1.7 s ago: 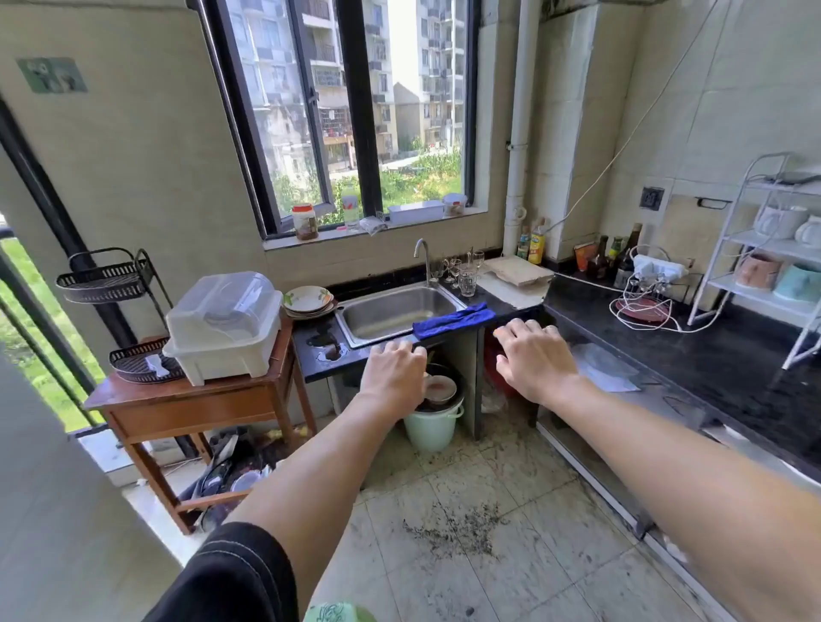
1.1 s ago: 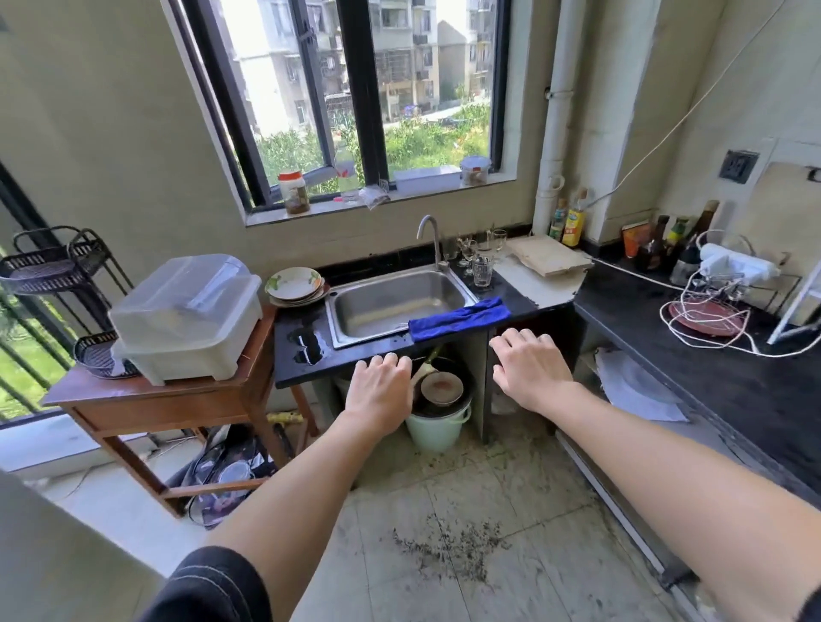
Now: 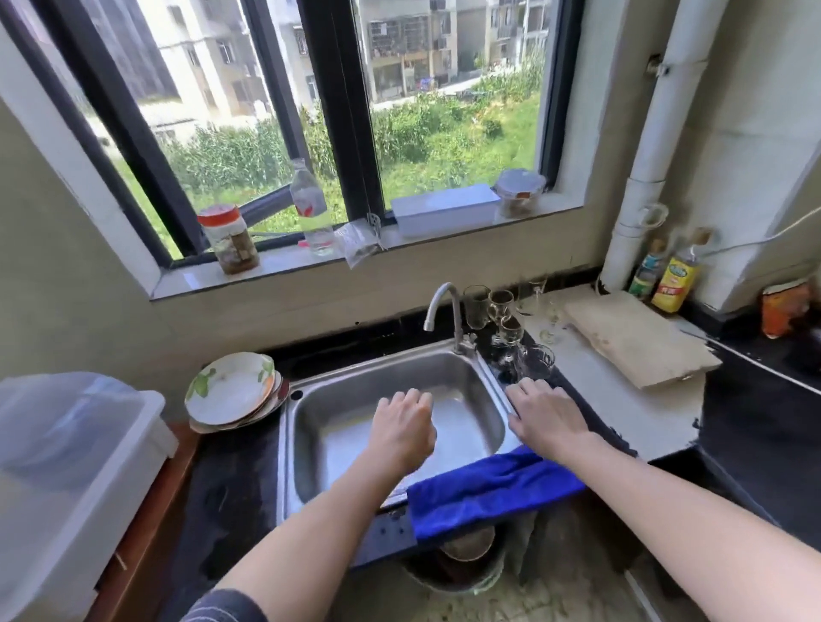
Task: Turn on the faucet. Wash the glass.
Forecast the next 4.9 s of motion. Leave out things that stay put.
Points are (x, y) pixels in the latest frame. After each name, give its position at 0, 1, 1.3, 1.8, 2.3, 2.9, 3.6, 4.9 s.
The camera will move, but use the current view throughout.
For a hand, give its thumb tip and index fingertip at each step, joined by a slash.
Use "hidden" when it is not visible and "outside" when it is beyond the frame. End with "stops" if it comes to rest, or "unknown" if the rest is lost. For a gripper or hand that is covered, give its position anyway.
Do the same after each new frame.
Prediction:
patterned glass mug with handle: (535, 365) (535, 365) (535, 365) (535, 365) (535, 365) (519, 370) (423, 400) (438, 371)
left hand: (425, 418)/(423, 411) (435, 318)/(425, 330) (434, 314)/(426, 329) (435, 316)/(427, 326) (419, 339)/(418, 350) (425, 396)/(422, 402) (400, 396)/(399, 398) (415, 373)/(417, 377)
right hand: (509, 413)/(511, 396) (475, 335)/(470, 353) (469, 341)/(469, 352) (467, 345)/(470, 353) (487, 349)/(488, 348) (504, 368)/(529, 344) (430, 386)/(429, 368) (440, 340)/(444, 345)

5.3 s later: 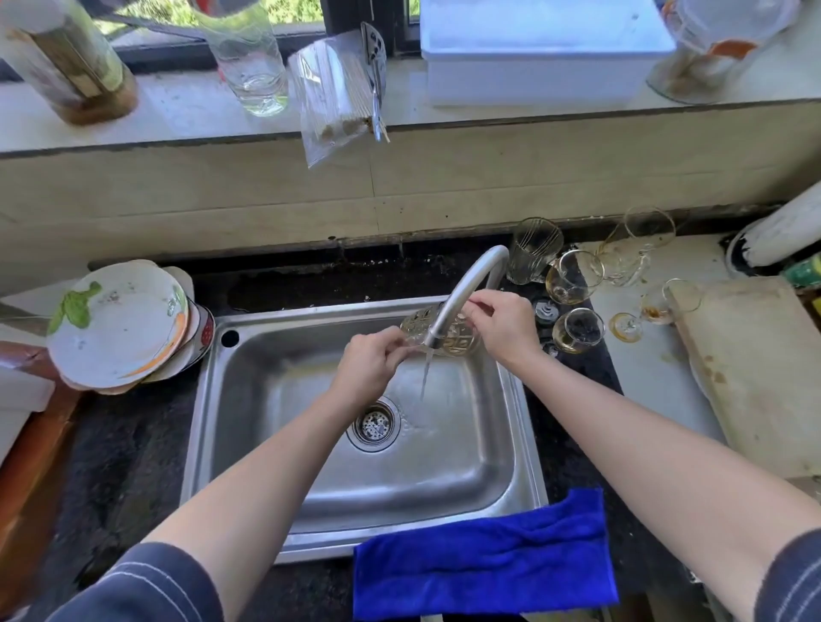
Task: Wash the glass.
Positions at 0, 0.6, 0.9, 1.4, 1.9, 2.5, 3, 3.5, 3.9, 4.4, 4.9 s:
patterned glass mug with handle: (439, 332) (415, 354) (406, 400) (440, 350) (405, 365) (430, 398) (424, 352) (418, 350) (424, 345) (417, 357) (413, 350)
left hand: (412, 344)/(404, 349) (394, 365)/(377, 370) (377, 385)/(360, 399) (412, 370)/(409, 381) (380, 356)/(362, 358) (404, 395)/(401, 416) (392, 388)/(412, 378) (378, 369)/(395, 357) (381, 366)/(399, 355) (371, 375)/(381, 364) (377, 351)/(386, 350)
right hand: (462, 303)/(457, 304) (442, 332)/(438, 329) (431, 370)/(439, 377) (460, 321)/(461, 337) (431, 343)/(435, 353) (432, 369)/(444, 376) (435, 383)/(443, 375) (443, 399)/(419, 362) (440, 369)/(424, 343) (432, 387)/(425, 375) (409, 389)/(401, 380)

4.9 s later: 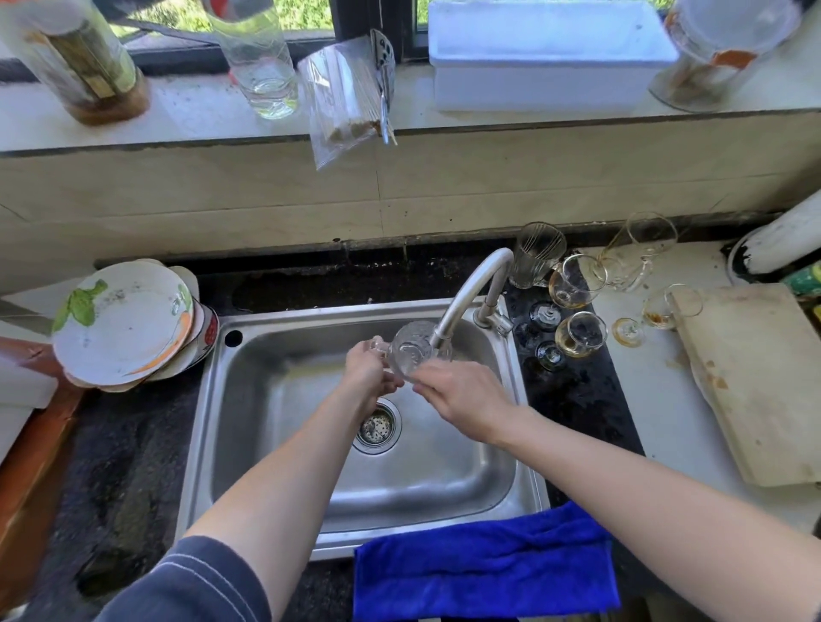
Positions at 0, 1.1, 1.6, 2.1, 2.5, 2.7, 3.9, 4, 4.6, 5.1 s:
patterned glass mug with handle: (416, 351) (405, 358) (412, 368) (415, 361) (408, 365) (408, 372) (411, 384) (416, 381) (420, 378) (421, 370)
left hand: (380, 351)/(389, 351) (384, 337)/(416, 349) (399, 344)/(417, 361) (390, 344)/(416, 356) (393, 343)/(408, 354) (398, 347)/(410, 360) (400, 358)/(413, 370) (406, 358)/(418, 370) (391, 366)/(403, 373) (393, 333)/(406, 348)
right hand: (412, 390)/(404, 380) (399, 391)/(411, 394) (446, 391)/(413, 374) (417, 390)/(422, 387) (447, 407)/(427, 382) (450, 410)/(421, 392) (452, 407)/(423, 403) (444, 412)/(434, 409) (438, 332)/(441, 362) (434, 353)/(437, 349)

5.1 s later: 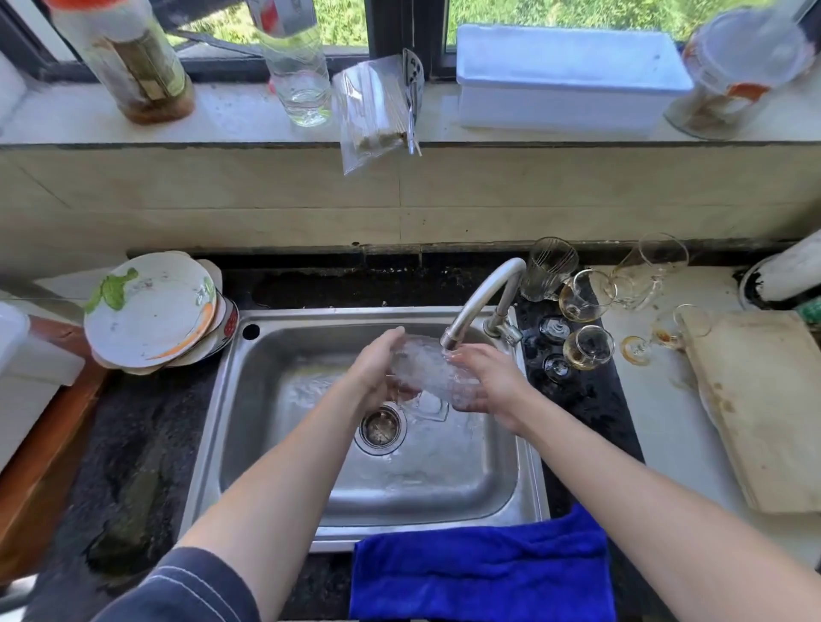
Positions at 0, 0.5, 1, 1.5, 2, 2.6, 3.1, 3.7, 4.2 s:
patterned glass mug with handle: (431, 372) (443, 381) (433, 390) (443, 386) (423, 372) (411, 393) (427, 373) (427, 397) (420, 372)
left hand: (406, 335)/(417, 351) (405, 366)/(421, 361) (397, 375)/(415, 363) (408, 367)/(417, 362) (412, 365)/(414, 365) (408, 393)/(403, 387) (399, 339)/(421, 359) (412, 381)/(422, 388) (412, 380)/(419, 378)
right hand: (445, 356)/(448, 353) (433, 359)/(450, 336) (415, 395)/(432, 358) (434, 335)/(423, 346) (409, 345)/(423, 326) (412, 346)/(405, 357) (449, 333)/(430, 349) (423, 350)/(420, 360) (447, 337)/(436, 358)

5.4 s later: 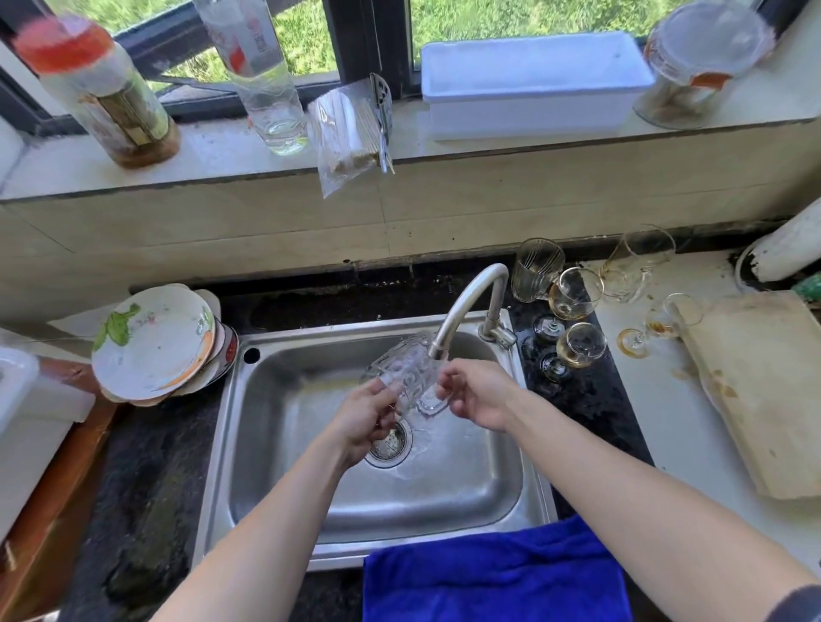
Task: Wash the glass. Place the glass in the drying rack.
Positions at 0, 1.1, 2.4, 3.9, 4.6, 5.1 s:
patterned glass mug with handle: (407, 375) (440, 389) (440, 381) (477, 490) outside hidden
left hand: (397, 392)/(402, 388) (421, 366)/(420, 377) (405, 381)/(416, 393) (435, 444)/(435, 452) outside unknown
right hand: (442, 375)/(438, 377) (451, 342)/(452, 377) (470, 364)/(466, 380) (499, 504)/(516, 546) outside unknown

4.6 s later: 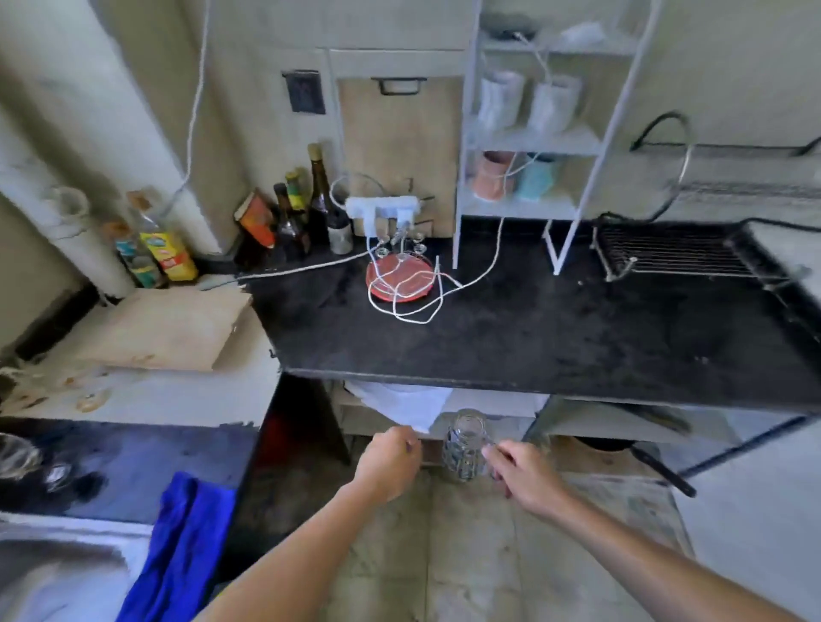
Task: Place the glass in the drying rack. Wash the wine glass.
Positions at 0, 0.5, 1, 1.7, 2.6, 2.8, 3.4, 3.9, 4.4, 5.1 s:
patterned glass mug with handle: (466, 445) (669, 345) (759, 255) (715, 220) (699, 223) (699, 223) hidden hidden hidden hidden
small gold-rimmed wine glass: (23, 459) (23, 459) (23, 459) (23, 459) (23, 459) (23, 459) (23, 459) (23, 459) outside outside
left hand: (411, 446)/(416, 460) (603, 322)/(601, 335) (722, 188)/(719, 190) (693, 184)/(675, 186) (644, 231)/(636, 230) (573, 301)/(563, 306) (321, 478)/(317, 483) (103, 607)/(101, 614) outside outside
right hand: (484, 449)/(499, 477) (689, 347)/(694, 375) (777, 256)/(771, 277) (720, 220)/(717, 230) (667, 263)/(662, 270) (602, 300)/(600, 306) (366, 390)/(361, 392) (132, 459)/(119, 450) outside outside

